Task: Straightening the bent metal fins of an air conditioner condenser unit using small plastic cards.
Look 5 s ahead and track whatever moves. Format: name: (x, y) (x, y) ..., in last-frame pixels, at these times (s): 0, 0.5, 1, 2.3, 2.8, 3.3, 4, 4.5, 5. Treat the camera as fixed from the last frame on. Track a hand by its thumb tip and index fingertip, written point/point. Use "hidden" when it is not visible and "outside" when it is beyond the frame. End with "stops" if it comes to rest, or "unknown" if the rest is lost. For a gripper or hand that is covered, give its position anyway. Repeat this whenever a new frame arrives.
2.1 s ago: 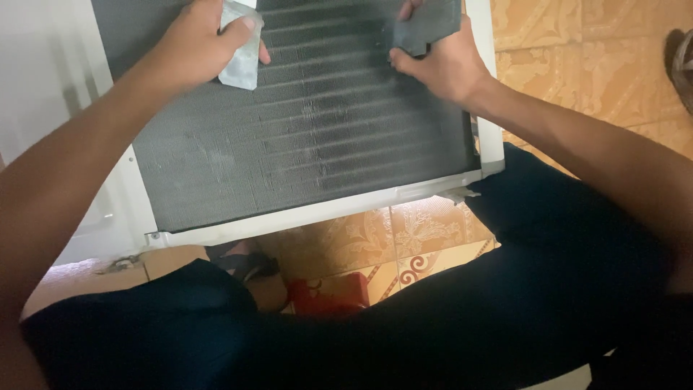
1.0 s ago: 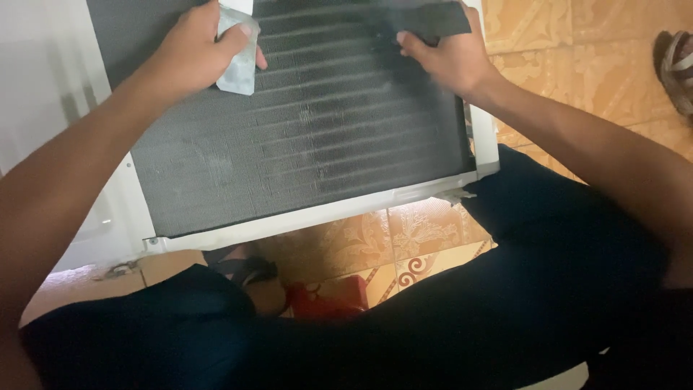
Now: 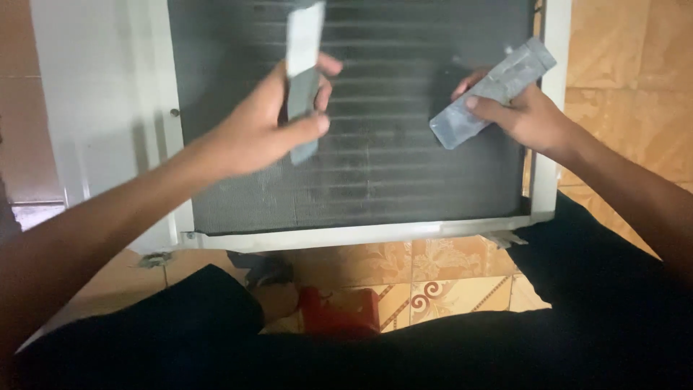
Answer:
white and gray plastic card: (303, 81) (272, 181) (282, 218) (268, 182) (293, 167) (298, 146) (300, 125) (301, 131) (312, 85)
dark gray plastic card: (493, 93) (492, 87) (489, 86) (487, 84) (497, 85) (451, 147) (419, 196) (457, 149) (439, 161)
left hand: (321, 122)/(337, 68) (303, 223)/(293, 163) (298, 235)/(278, 209) (282, 220)/(275, 189) (267, 200)/(302, 134) (303, 194)/(335, 168) (310, 151)/(339, 128) (313, 160)/(339, 137) (331, 96)/(335, 43)
right hand: (470, 107)/(459, 96) (471, 99)/(458, 95) (466, 98)/(454, 94) (461, 98)/(454, 87) (463, 104)/(446, 65) (420, 156)/(405, 144) (398, 212)/(397, 200) (409, 162)/(423, 140) (437, 171)/(445, 170)

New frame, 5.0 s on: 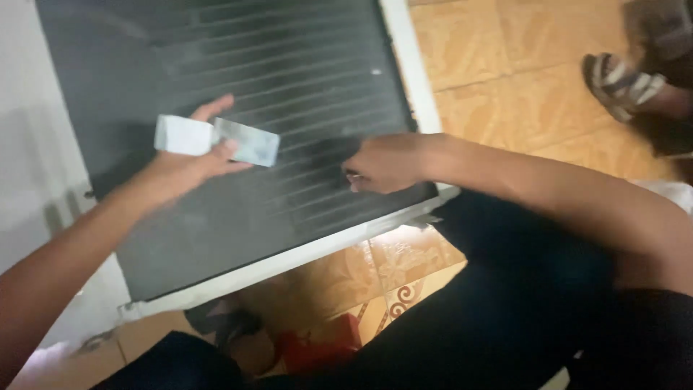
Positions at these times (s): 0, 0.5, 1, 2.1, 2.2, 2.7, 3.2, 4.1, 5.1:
white and gray plastic card: (217, 139) (201, 140) (204, 165) (206, 167) (205, 167) (206, 167) (213, 165) (216, 161) (216, 133)
dark gray plastic card: (353, 173) (332, 186) (381, 133) (376, 112) (377, 114) (374, 112) (378, 112) (379, 111) (392, 106)
left hand: (235, 144)/(229, 98) (181, 136)/(234, 95) (182, 162)/(227, 131) (178, 161)/(223, 129) (179, 161)/(222, 131) (181, 158)/(218, 128) (188, 158)/(222, 129) (203, 147)/(230, 122) (230, 130)/(235, 119)
right hand: (352, 182)/(362, 179) (344, 193)/(334, 184) (378, 146)/(389, 146) (392, 123)/(362, 107) (391, 123)/(365, 111) (386, 122)/(362, 109) (393, 131)/(367, 111) (390, 116)/(377, 107) (375, 114)/(372, 101)

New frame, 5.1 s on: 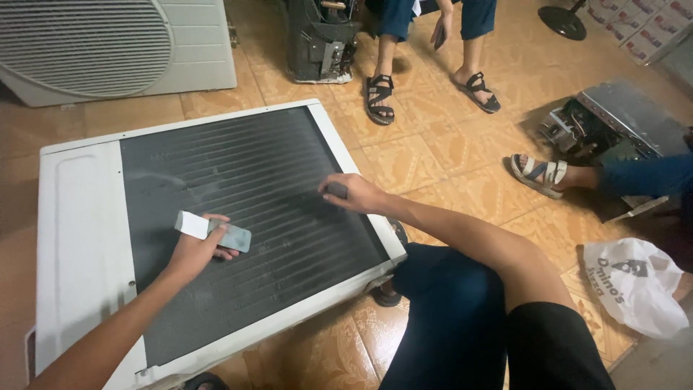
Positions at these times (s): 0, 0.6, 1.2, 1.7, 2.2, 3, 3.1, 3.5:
white and gray plastic card: (212, 231) (211, 231) (238, 250) (237, 255) (237, 255) (239, 257) (238, 259) (225, 236)
dark gray plastic card: (337, 191) (340, 183) (316, 175) (320, 169) (308, 172) (348, 152) (350, 158) (355, 169)
left hand: (222, 226)/(227, 219) (231, 225)/(229, 220) (253, 240)/(258, 215) (236, 245)/(258, 219) (234, 244)/(256, 220) (238, 252)/(258, 222) (244, 256)/(258, 224) (246, 224)/(241, 194)
right hand: (325, 198)/(322, 190) (331, 198)/(335, 204) (304, 189)/(300, 177) (306, 182)/(304, 168) (298, 185)/(293, 171) (338, 164)/(331, 151) (342, 169)/(333, 156) (339, 178)/(335, 163)

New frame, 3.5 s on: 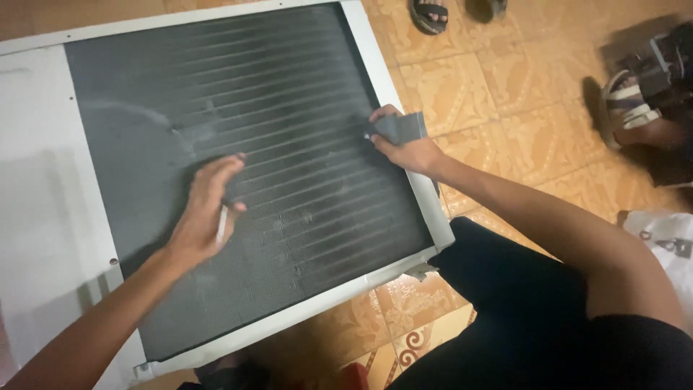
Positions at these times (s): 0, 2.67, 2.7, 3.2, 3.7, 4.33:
dark gray plastic card: (396, 129) (392, 160) stops
right hand: (373, 139)/(371, 117) (366, 150)/(364, 139) stops

